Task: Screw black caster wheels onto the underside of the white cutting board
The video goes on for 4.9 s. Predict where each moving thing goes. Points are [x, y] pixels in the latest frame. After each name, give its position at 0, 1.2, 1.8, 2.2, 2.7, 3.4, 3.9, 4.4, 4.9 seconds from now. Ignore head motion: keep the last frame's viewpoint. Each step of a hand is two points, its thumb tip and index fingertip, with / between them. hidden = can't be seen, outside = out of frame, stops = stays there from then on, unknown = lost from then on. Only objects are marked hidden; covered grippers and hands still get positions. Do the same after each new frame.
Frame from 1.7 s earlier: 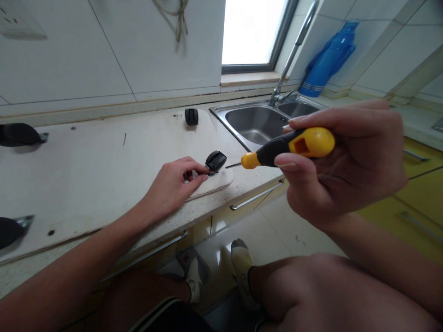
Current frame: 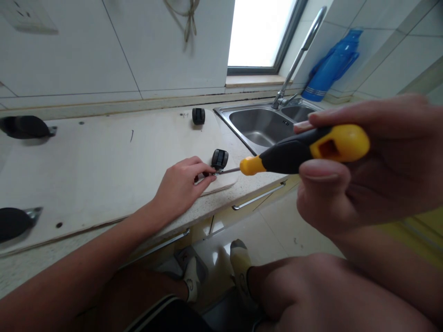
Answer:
yellow and black screwdriver: [287, 155] [245, 139] [226, 131] [223, 131] [221, 133] [217, 136] [217, 129] [216, 137] [218, 129]
left hand: [215, 176]/[215, 175] [215, 175]/[214, 176] [213, 174]/[213, 176] [212, 183]/[208, 181] [210, 190]/[212, 185] [208, 190]/[212, 184] [207, 190]/[212, 185] [207, 190]/[214, 181] [207, 190]/[213, 181]
right hand: [282, 176]/[302, 116] [252, 134]/[242, 107] [232, 112]/[226, 44] [242, 132]/[220, 88] unknown

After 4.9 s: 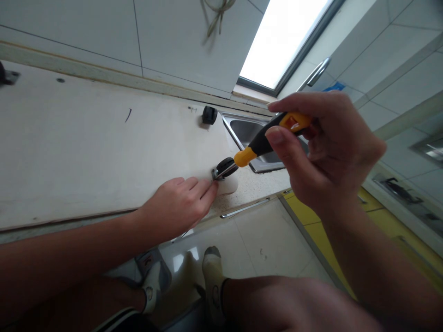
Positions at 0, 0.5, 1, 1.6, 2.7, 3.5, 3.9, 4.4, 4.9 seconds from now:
yellow and black screwdriver: [264, 140] [264, 139] [262, 142] [262, 145] [260, 150] [258, 142] [256, 152] [252, 144] [250, 144]
right hand: [274, 135]/[268, 105] [281, 140]/[268, 97] [273, 145]/[265, 101] [270, 135]/[266, 126] [246, 126]/[287, 140] [265, 123]/[252, 108] [225, 128]/[234, 96] [253, 141]/[246, 118] [245, 119]/[268, 134]

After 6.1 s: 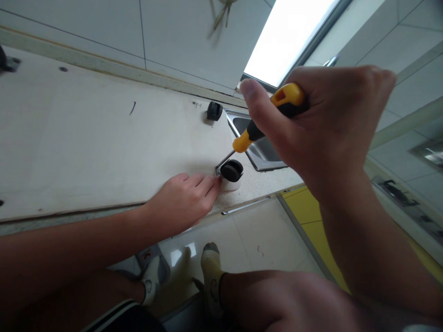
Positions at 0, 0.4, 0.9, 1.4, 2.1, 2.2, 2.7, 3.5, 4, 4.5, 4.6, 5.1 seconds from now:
yellow and black screwdriver: [255, 128] [256, 125] [254, 127] [360, 143] [421, 168] [423, 169] [397, 172] [400, 180] [392, 188] [372, 173] [354, 166] [329, 160]
black caster wheel: [231, 171] [231, 170] [231, 170] [231, 169] [228, 167] [227, 166] [228, 167] [229, 166] [230, 166] [229, 167] [232, 169] [224, 162]
left hand: [209, 191]/[217, 179] [210, 192]/[218, 179] [208, 193]/[216, 182] [217, 189]/[222, 178] [234, 180]/[229, 166] [234, 180]/[229, 166] [229, 178]/[231, 167] [237, 180]/[228, 162] [240, 179]/[234, 165] [241, 171]/[239, 161] [242, 173]/[244, 165] [233, 172]/[226, 157]
right hand: [245, 81]/[298, 122] [249, 82]/[297, 120] [255, 82]/[290, 133] outside/[376, 159] outside/[409, 183] outside/[406, 184] outside/[395, 180] outside/[396, 183] outside/[405, 176] outside/[387, 165] [422, 159]/[375, 159] [367, 157]/[338, 154]

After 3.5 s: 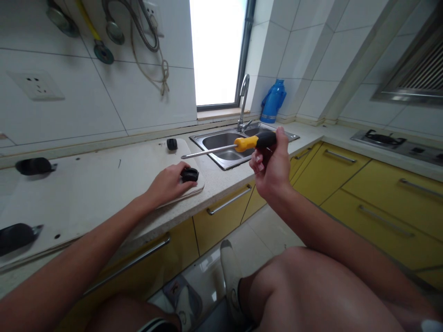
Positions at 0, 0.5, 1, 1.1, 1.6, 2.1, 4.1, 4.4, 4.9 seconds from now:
yellow and black screwdriver: [253, 142] [255, 147] [250, 143] [240, 143] [223, 147] [211, 146] [196, 135] hidden hidden
left hand: [197, 181]/[190, 172] [197, 180]/[194, 172] [197, 174]/[198, 169] [196, 175]/[200, 170] [192, 177]/[186, 169] [192, 179]/[179, 174] [195, 179]/[179, 179] stops
right hand: [285, 116]/[261, 143] [282, 119]/[262, 138] [272, 124]/[257, 135] [257, 128]/[248, 135] [231, 138]/[228, 141] [215, 134]/[213, 144] [185, 129]/[196, 154] unknown

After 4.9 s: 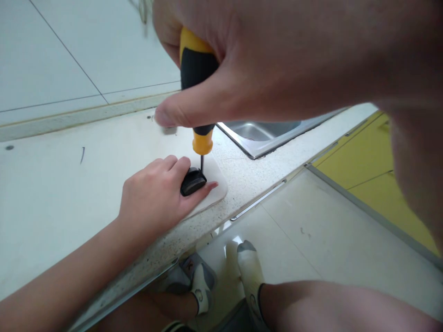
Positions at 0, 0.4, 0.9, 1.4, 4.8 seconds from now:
yellow and black screwdriver: hidden hidden [204, 89] [206, 93] [224, 279]
black caster wheel: [193, 182] [192, 184] [185, 187] [181, 188] [153, 229]
left hand: [210, 181]/[185, 177] [205, 181]/[190, 179] [206, 180]/[192, 180] [206, 180]/[194, 175] unknown

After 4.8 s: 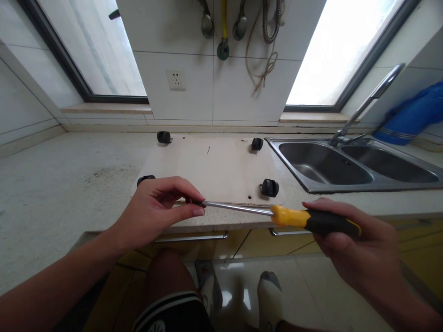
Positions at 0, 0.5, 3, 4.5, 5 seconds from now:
yellow and black screwdriver: [298, 219] [296, 219] [382, 204] [300, 155] [300, 154]
small dark screw: [201, 204] [202, 202] [299, 184] [279, 183] [275, 185]
left hand: [206, 208]/[202, 201] [205, 206]/[207, 202] [263, 194]/[280, 186] [264, 191]/[276, 178] [262, 188]/[278, 180]
right hand: [316, 227]/[306, 206] [310, 227]/[305, 206] [369, 202]/[382, 193] [310, 155]/[289, 137] [308, 158]/[290, 132]

